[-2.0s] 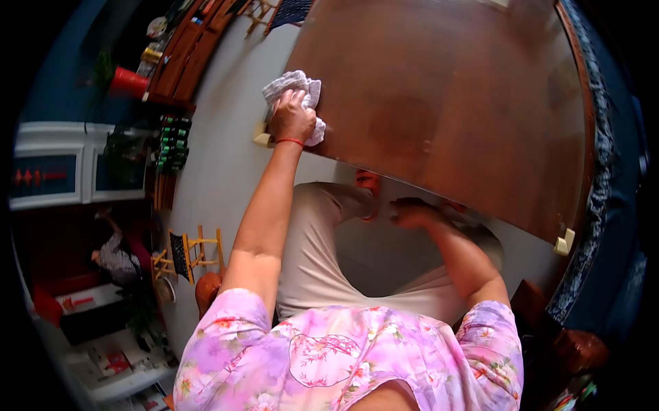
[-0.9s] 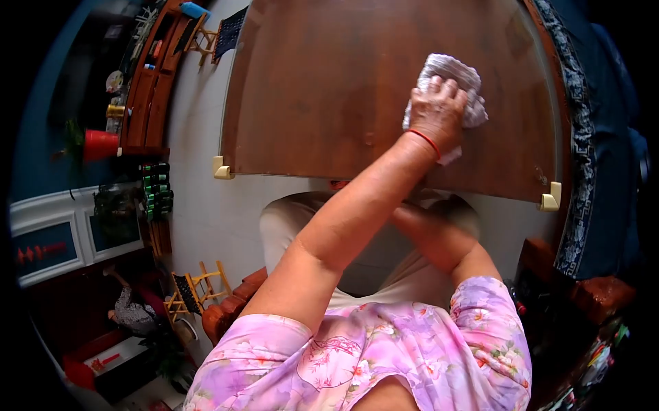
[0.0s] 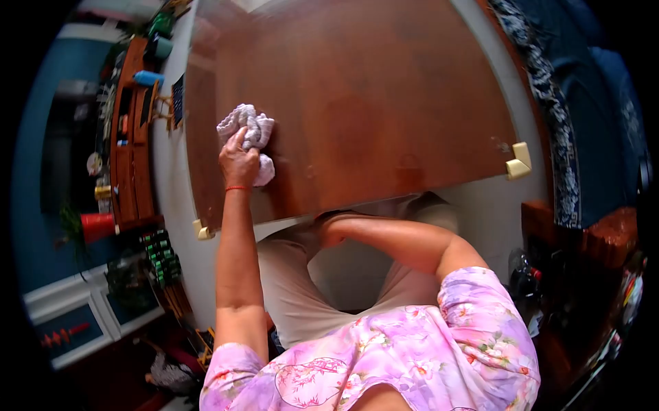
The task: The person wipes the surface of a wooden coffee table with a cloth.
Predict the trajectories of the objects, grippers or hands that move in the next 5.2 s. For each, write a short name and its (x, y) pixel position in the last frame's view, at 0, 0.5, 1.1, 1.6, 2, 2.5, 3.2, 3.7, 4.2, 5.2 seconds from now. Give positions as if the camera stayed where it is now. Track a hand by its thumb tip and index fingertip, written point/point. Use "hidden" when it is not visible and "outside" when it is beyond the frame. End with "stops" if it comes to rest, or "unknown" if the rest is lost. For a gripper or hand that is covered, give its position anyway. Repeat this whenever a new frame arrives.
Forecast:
pale pink cloth: (248, 139) (454, 104) (459, 89) (265, 114) (216, 149) (406, 72) (440, 121) (401, 170) (441, 90) (314, 109)
left hand: (250, 147)/(245, 126) (439, 125)/(458, 106) (460, 102)/(471, 90) (267, 123)/(267, 102) (219, 153)/(209, 139) (397, 85)/(403, 66) (453, 141)/(450, 109) (351, 253)/(356, 246) (359, 250)/(362, 243) (338, 271)/(349, 259)
right hand: (326, 246)/(323, 240) (307, 228)/(293, 218) (308, 231)/(296, 221) (290, 261)/(280, 260) (328, 254)/(329, 252) (293, 245)/(281, 234) (327, 244)/(317, 232) (427, 240)/(425, 203) (426, 99)/(437, 73) (328, 130)/(317, 100)

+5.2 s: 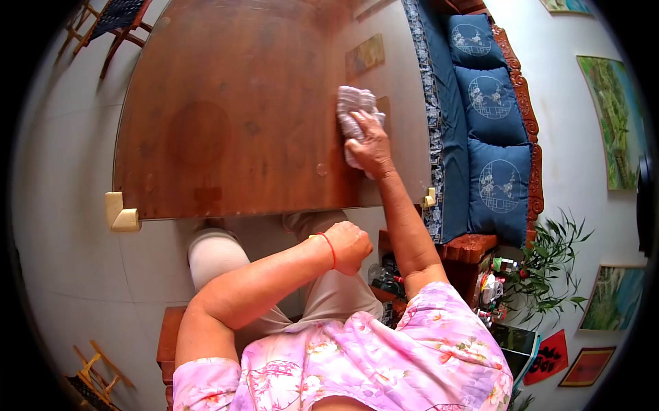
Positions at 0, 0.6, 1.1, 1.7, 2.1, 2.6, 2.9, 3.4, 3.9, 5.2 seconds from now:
pale pink cloth: (359, 120) (378, 147) (425, 154) (371, 140) (345, 161) (426, 182) (419, 186) (338, 192) (413, 163) (220, 146)
left hand: (352, 264)/(354, 253) (347, 246)/(350, 234) (367, 226)/(361, 225) (364, 253)/(363, 247) (323, 247)/(322, 239) (262, 327)/(262, 323) (220, 355)/(215, 349) (211, 348)/(206, 342) (212, 307)/(205, 299) (250, 226)/(237, 223)
right hand: (351, 140)/(354, 112) (369, 162)/(375, 137) (417, 151)/(426, 144) (358, 159)/(360, 130) (328, 188)/(328, 160) (415, 183)/(423, 169) (407, 192)/(415, 173) (315, 219)/(316, 194) (402, 169)/(409, 152) (211, 171)/(197, 146)

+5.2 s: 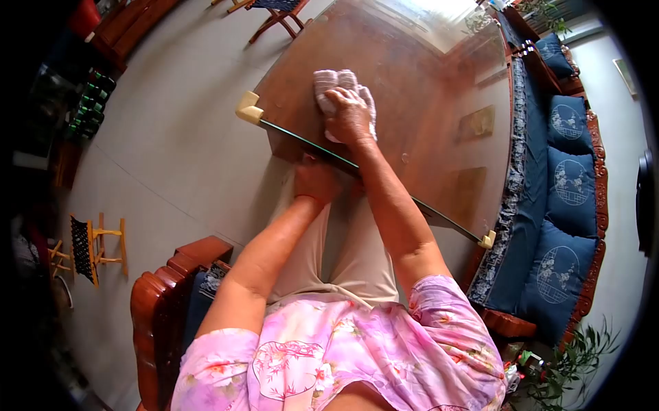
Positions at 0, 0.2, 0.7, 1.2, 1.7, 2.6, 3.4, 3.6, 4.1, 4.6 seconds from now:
pale pink cloth: (343, 101) (305, 85) (347, 75) (458, 155) (461, 150) (439, 118) (482, 192) (466, 198) (452, 198) (378, 141)
right hand: (330, 114)/(328, 94) (286, 98)/(284, 84) (329, 82)/(333, 68) (449, 160)/(455, 146) (448, 151)/(456, 142) (429, 122)/(429, 106) (472, 194)/(481, 183) (454, 205)/(463, 191) (437, 207)/(447, 191) (358, 160)/(361, 142)

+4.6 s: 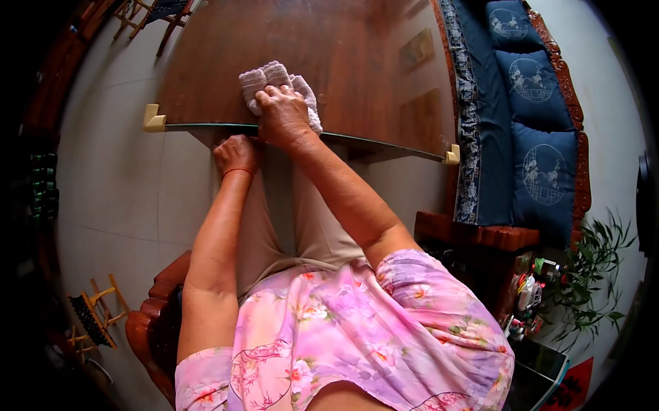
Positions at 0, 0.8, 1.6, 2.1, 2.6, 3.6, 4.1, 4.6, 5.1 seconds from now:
pale pink cloth: (278, 92) (433, 138) (325, 102) (449, 127) (359, 98) (205, 97) (351, 106) (441, 144) (372, 121)
left hand: (258, 136)/(246, 148) (261, 142)/(246, 146) (254, 142)/(240, 147) (255, 142)/(241, 146) (255, 141)/(250, 147) (252, 130)/(236, 105) (248, 150)/(238, 147) (251, 156)/(242, 146) (255, 153)/(247, 149)
right hand: (265, 120)/(261, 101) (425, 151)/(430, 133) (318, 121)/(312, 105) (444, 132)/(446, 121) (355, 112)/(351, 93) (201, 125)/(191, 113) (347, 122)/(339, 107) (435, 153)/(438, 139) (361, 132)/(360, 116)

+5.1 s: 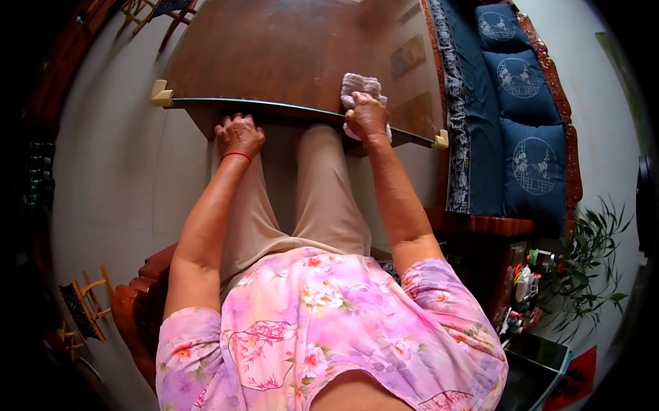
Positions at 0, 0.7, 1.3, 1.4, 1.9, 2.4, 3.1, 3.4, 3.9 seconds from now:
pale pink cloth: (364, 101) (309, 86) (277, 76) (253, 73) (204, 69) (347, 99) (428, 119) (400, 102) (282, 60)
left hand: (255, 128)/(247, 125) (319, 97)/(320, 81) (281, 91)/(282, 68) (256, 86)/(256, 64) (207, 75)/(203, 57) (348, 107)/(352, 96) (436, 132)/(435, 126) (406, 114)/(407, 107) (284, 70)/(289, 53)
right hand: (354, 109)/(354, 96) (347, 66)/(334, 65) (424, 165)/(428, 161) (428, 177)/(433, 174) (427, 226)/(436, 224) (402, 190)/(410, 181) (380, 143)/(394, 140) (371, 142)/(382, 138) (373, 141)/(383, 139)

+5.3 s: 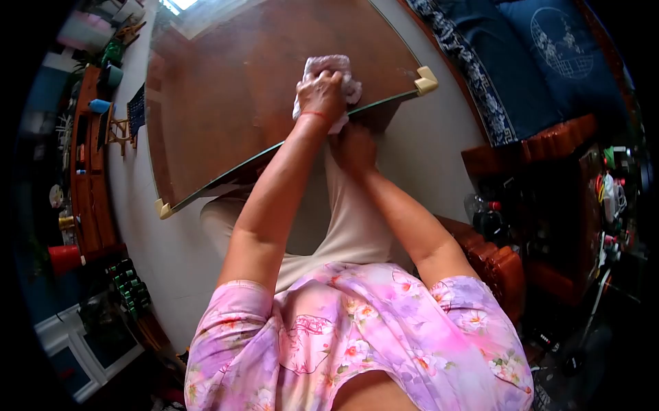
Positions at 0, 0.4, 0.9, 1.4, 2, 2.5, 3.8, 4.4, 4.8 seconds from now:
pale pink cloth: (328, 86) (378, 71) (305, 77) (195, 129) (161, 163) (209, 116) (390, 53) (319, 66) (222, 108)
left hand: (336, 93)/(337, 80) (392, 85)/(394, 68) (316, 81)/(316, 72) (199, 132)/(197, 121) (168, 161)/(158, 156) (217, 115)/(209, 107) (405, 60)/(405, 53) (329, 72)/(332, 64) (229, 114)/(228, 96)

